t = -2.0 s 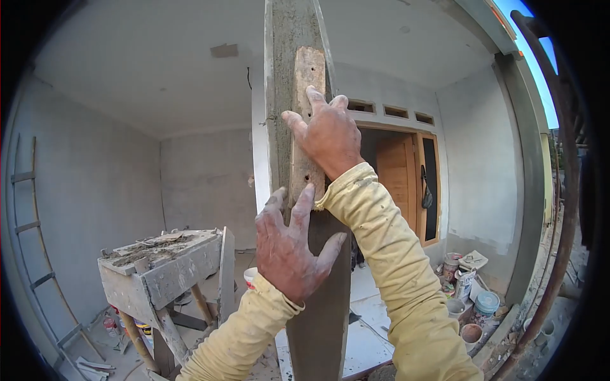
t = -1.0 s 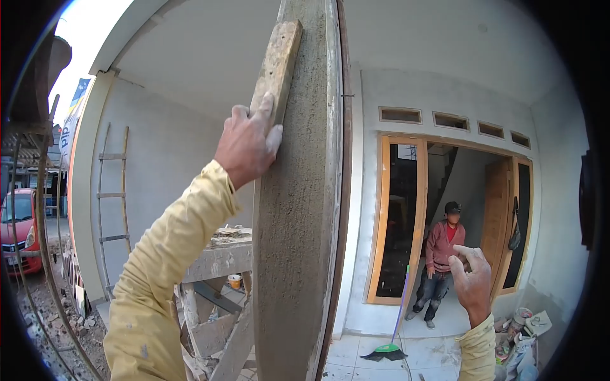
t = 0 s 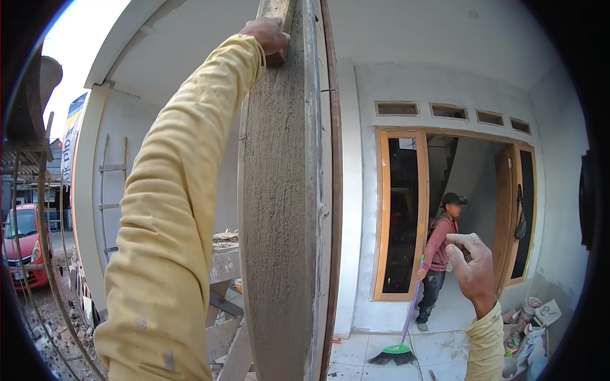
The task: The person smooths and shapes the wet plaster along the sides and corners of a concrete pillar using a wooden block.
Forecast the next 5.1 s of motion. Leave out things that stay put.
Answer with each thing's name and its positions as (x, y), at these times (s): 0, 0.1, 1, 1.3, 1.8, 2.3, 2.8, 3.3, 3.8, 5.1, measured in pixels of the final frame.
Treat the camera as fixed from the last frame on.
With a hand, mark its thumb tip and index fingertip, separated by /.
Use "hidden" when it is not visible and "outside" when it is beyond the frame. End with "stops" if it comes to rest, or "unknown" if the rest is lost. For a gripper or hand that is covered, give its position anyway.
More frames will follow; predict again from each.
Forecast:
wooden plastering float: (275, 21) (277, 21) (286, 142) (283, 314) (274, 153) (266, 332) (256, 271) (260, 253) outside outside
left hand: (286, 39)/(274, 23) (291, 41)/(277, 26) (292, 208)/(276, 158) (289, 367)/(278, 341) (287, 155)/(269, 125) (282, 373)/(271, 353) (272, 318)/(254, 297) (275, 277)/(243, 255) outside outside
right hand: (454, 250)/(453, 239) (456, 254)/(454, 244) (482, 279)/(481, 272) (484, 284)/(483, 279) (453, 313)/(451, 310) (441, 334)/(438, 333) (420, 366)/(417, 365) (401, 380)/(399, 379) outside outside

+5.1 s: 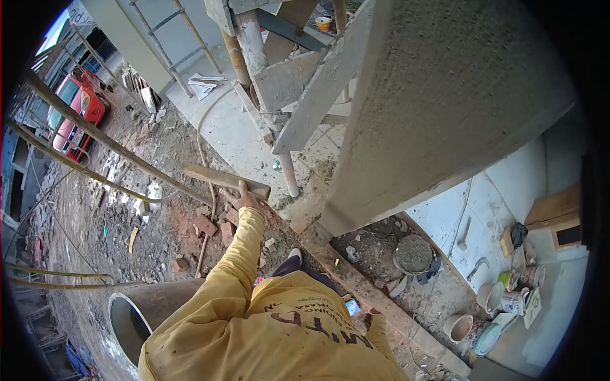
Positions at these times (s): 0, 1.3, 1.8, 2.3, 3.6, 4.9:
wooden plastering float: (229, 180) (265, 249) hidden hidden (422, 117) (369, 193)
left hand: (241, 181)/(231, 184) (259, 247)/(257, 247) (312, 270)/(306, 270) (366, 260)/(362, 258) (434, 120)/(431, 112) (426, 165)/(415, 167)
right hand: (364, 298)/(362, 298) (335, 305)/(336, 308) (439, 263)/(435, 264) (445, 247)/(443, 251) (417, 109)/(420, 124) (373, 192)/(366, 192)

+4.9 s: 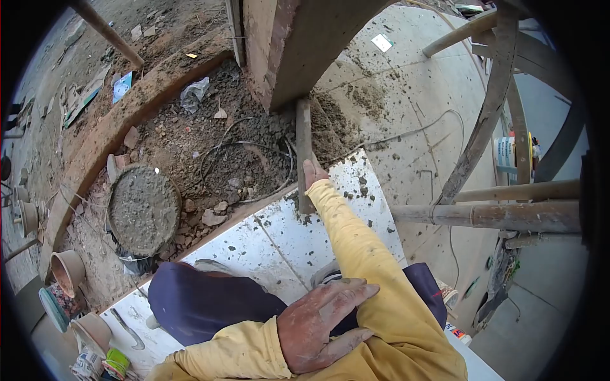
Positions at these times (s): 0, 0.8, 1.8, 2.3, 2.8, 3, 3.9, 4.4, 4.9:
wooden plastering float: (304, 155) (271, 193) (251, 130) (269, 198) (282, 187) (250, 170) (239, 134) (235, 166) (296, 148)
left hand: (363, 333)/(373, 284) (373, 363)/(391, 319) (313, 369)/(315, 318) outside/(323, 336) outside/(315, 338) (293, 380)/(296, 344) outside/(243, 365) outside/(281, 353) (327, 363)/(337, 322)
right hand: (304, 163)/(308, 153) (269, 205)/(276, 185) (243, 145)/(255, 138) (262, 193)/(270, 188) (271, 170)/(282, 172) (242, 151)/(249, 159) (249, 118)/(237, 119) (230, 153)/(239, 151) (297, 148)/(306, 140)

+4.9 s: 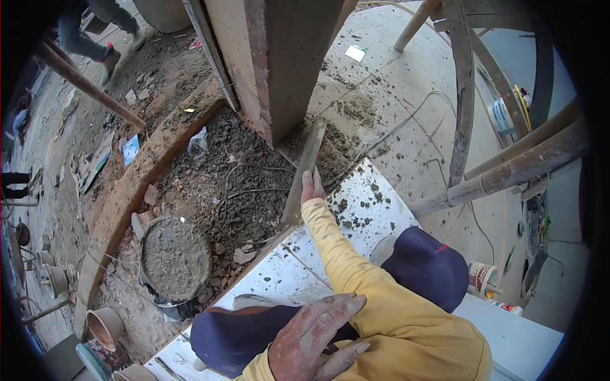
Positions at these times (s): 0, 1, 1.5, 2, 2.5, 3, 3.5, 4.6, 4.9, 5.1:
wooden plastering float: (304, 172) (295, 129) (317, 48) (297, 111) outside (314, 63) hidden (338, 28) hidden hidden
left hand: (369, 349)/(366, 302) (335, 251)/(323, 210) (315, 232)/(296, 193) (275, 229)/(260, 195) (295, 229)/(283, 191) (328, 231)/(318, 188) (343, 234)/(339, 190) (360, 243)/(361, 195) (353, 237)/(352, 191) (351, 224)/(352, 182)
right hand: (305, 172)/(312, 164) (281, 136)/(305, 129) (275, 91)/(326, 65) (283, 119)/(312, 105) outside (300, 85)/(332, 57) unknown

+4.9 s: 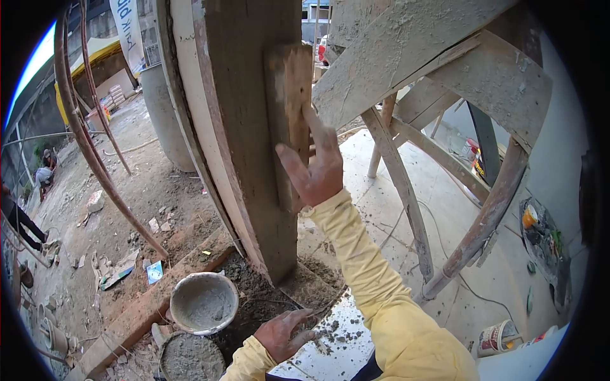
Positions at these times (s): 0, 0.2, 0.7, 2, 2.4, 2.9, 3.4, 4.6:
wooden plastering float: (291, 129) (287, 48) (294, 208) (287, 59) (294, 163) (274, 157) (260, 92) (276, 205)
left hand: (313, 336)/(310, 311) (315, 331)/(313, 307) (318, 338)/(315, 312) (239, 199)/(221, 176) (242, 204)/(228, 176) (236, 205)/(229, 178) (232, 207)/(229, 177) (230, 211)/(228, 178)
right hand: (282, 150)/(310, 109) (273, 5)/outside (287, 227)/(306, 201) (273, 62)/(312, 23) (281, 176)/(310, 139) (259, 184)/(287, 147) (241, 104)/(276, 56) (261, 219)/(284, 191)

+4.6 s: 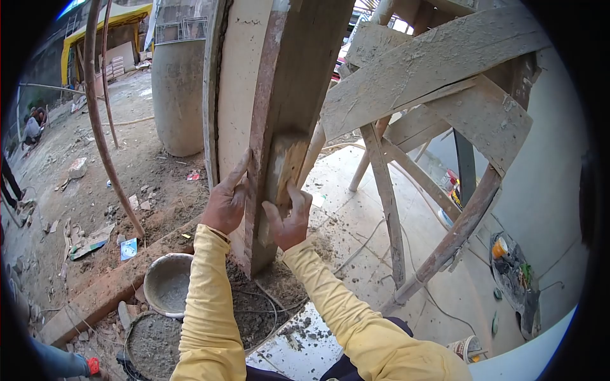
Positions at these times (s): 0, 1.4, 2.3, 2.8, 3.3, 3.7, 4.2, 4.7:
wooden plastering float: (285, 186) (278, 206) (270, 242) (271, 223) (284, 230) (289, 238) (294, 247) (273, 259)
right hand: (269, 197)/(295, 174) (262, 223)/(294, 200) (256, 255)/(280, 237) (255, 245)/(279, 224) (267, 246)/(292, 229) (275, 247)/(300, 235) (278, 253)/(302, 243) (262, 267)/(282, 256)

